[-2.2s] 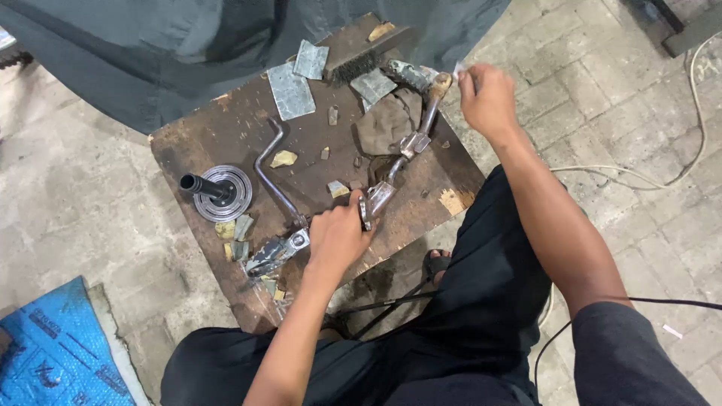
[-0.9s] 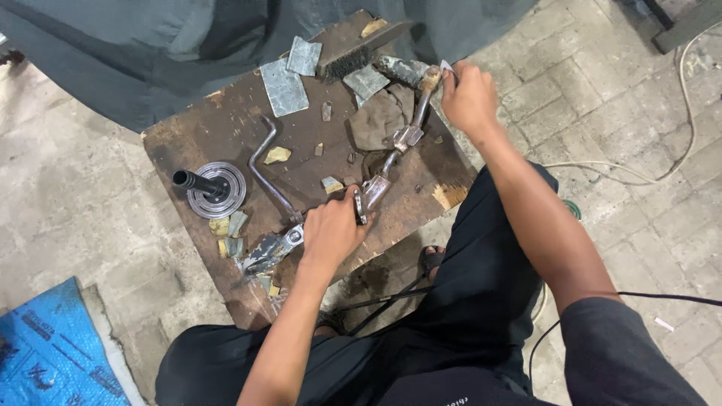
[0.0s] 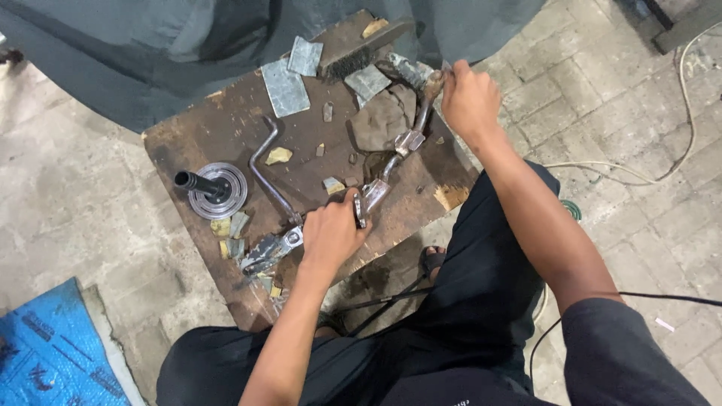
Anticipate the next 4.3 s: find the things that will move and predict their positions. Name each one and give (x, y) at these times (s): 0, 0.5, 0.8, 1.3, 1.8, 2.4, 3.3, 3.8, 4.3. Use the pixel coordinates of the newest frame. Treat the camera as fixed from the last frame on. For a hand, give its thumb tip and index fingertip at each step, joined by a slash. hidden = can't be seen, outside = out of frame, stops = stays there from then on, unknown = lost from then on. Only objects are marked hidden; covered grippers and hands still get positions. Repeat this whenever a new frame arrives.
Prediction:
small folded piece of sandpaper: (446, 68) (447, 78) (448, 76) (449, 89) (447, 86) (451, 78) (446, 74) (451, 87) (447, 73)
right hand: (452, 75)/(459, 80) (450, 87)/(456, 96) (449, 85)/(458, 94) (445, 92)/(454, 102) (446, 91)/(449, 104) (455, 85)/(455, 92) (454, 84)/(453, 86) (448, 90)/(451, 96) (452, 81)/(454, 87)

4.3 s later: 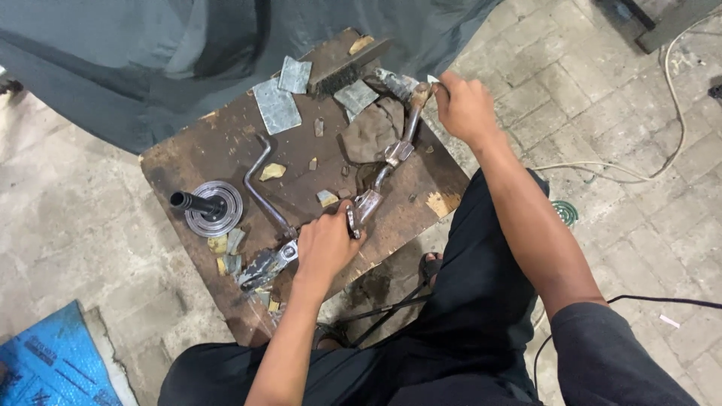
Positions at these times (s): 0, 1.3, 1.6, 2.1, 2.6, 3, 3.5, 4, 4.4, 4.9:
small folded piece of sandpaper: (434, 81) (439, 91) stops
right hand: (440, 89)/(442, 94) (435, 93)/(441, 101) (437, 88)/(440, 96) (434, 100)/(435, 110) (435, 96)/(435, 102) (436, 98)/(436, 91) stops

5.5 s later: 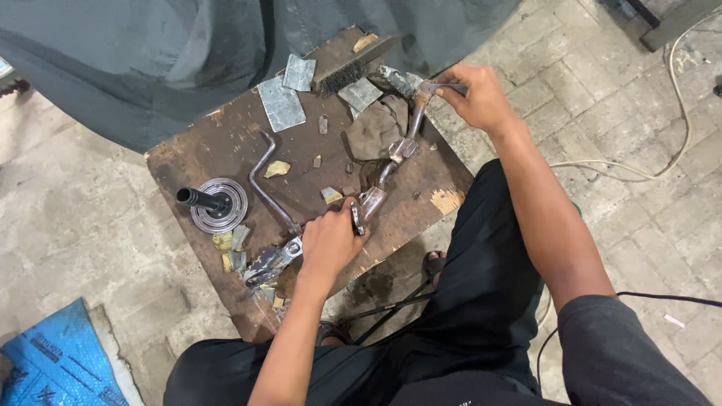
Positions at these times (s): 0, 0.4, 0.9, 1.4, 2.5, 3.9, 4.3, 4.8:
small folded piece of sandpaper: (440, 87) (438, 85) (439, 86) (439, 89) (435, 87) (441, 86) (386, 188) (381, 200)
right hand: (441, 93)/(440, 83) (441, 90)/(442, 82) (444, 91)/(447, 82) (439, 94)/(443, 86) (439, 91)/(444, 86) (446, 90)/(450, 89) (396, 195)/(394, 184) (383, 208)/(381, 198)

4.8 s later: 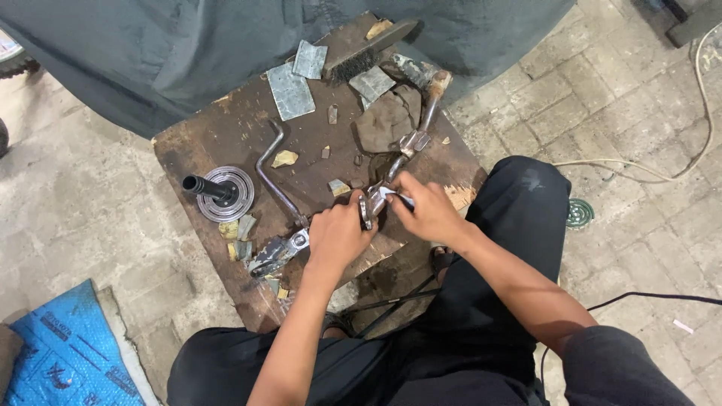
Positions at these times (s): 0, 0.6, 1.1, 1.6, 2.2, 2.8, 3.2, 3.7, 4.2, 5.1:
small folded piece of sandpaper: (391, 195) (396, 191) (397, 196) (394, 204) (398, 197) (387, 212) (388, 213) (436, 134) (421, 143) (405, 202)
right hand: (392, 203)/(391, 192) (388, 196)/(390, 188) (391, 203)/(388, 195) (387, 209)/(388, 201) (387, 198)/(394, 193) (384, 213)/(383, 214) (383, 215)/(382, 211) (433, 136)/(431, 127) (424, 151)/(423, 146) (395, 200)/(393, 195)

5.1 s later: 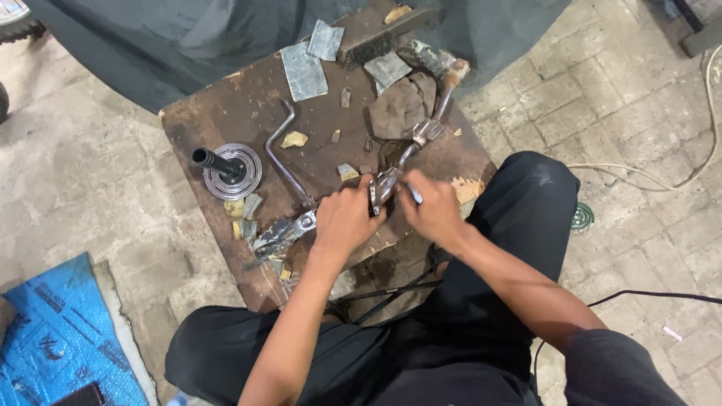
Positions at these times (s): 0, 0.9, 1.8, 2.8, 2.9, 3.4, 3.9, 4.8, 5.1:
small folded piece of sandpaper: (412, 192) (405, 203) (405, 186) (397, 196) (393, 198) (396, 191) (401, 188) stops
left hand: (380, 211)/(363, 181) (388, 223)/(378, 186) (374, 220)/(363, 182) stops
right hand: (402, 189)/(400, 184) (389, 200)/(391, 200) (402, 190)/(404, 184) (397, 201)/(394, 193) (393, 205)/(392, 199) (400, 199)/(398, 196) (400, 198)/(403, 196) (401, 194)/(402, 187) (405, 194)/(404, 188)

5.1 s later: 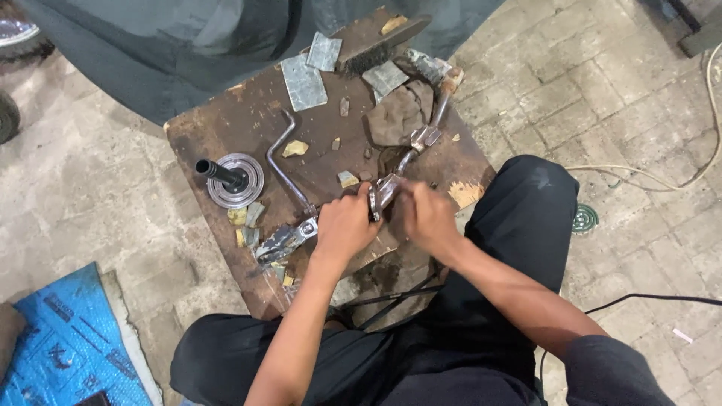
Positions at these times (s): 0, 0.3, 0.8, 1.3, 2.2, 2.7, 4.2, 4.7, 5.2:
small folded piece of sandpaper: (400, 185) (401, 187) (389, 206) (388, 205) (388, 207) (400, 187) (386, 204) (396, 195) (403, 181)
right hand: (405, 196)/(405, 189) (402, 196)/(401, 191) (390, 212)/(390, 209) (393, 214)/(391, 211) (387, 217)/(388, 214) (395, 199)/(399, 193) (388, 216)/(386, 208) (394, 202)/(395, 198) (405, 189)/(402, 184)

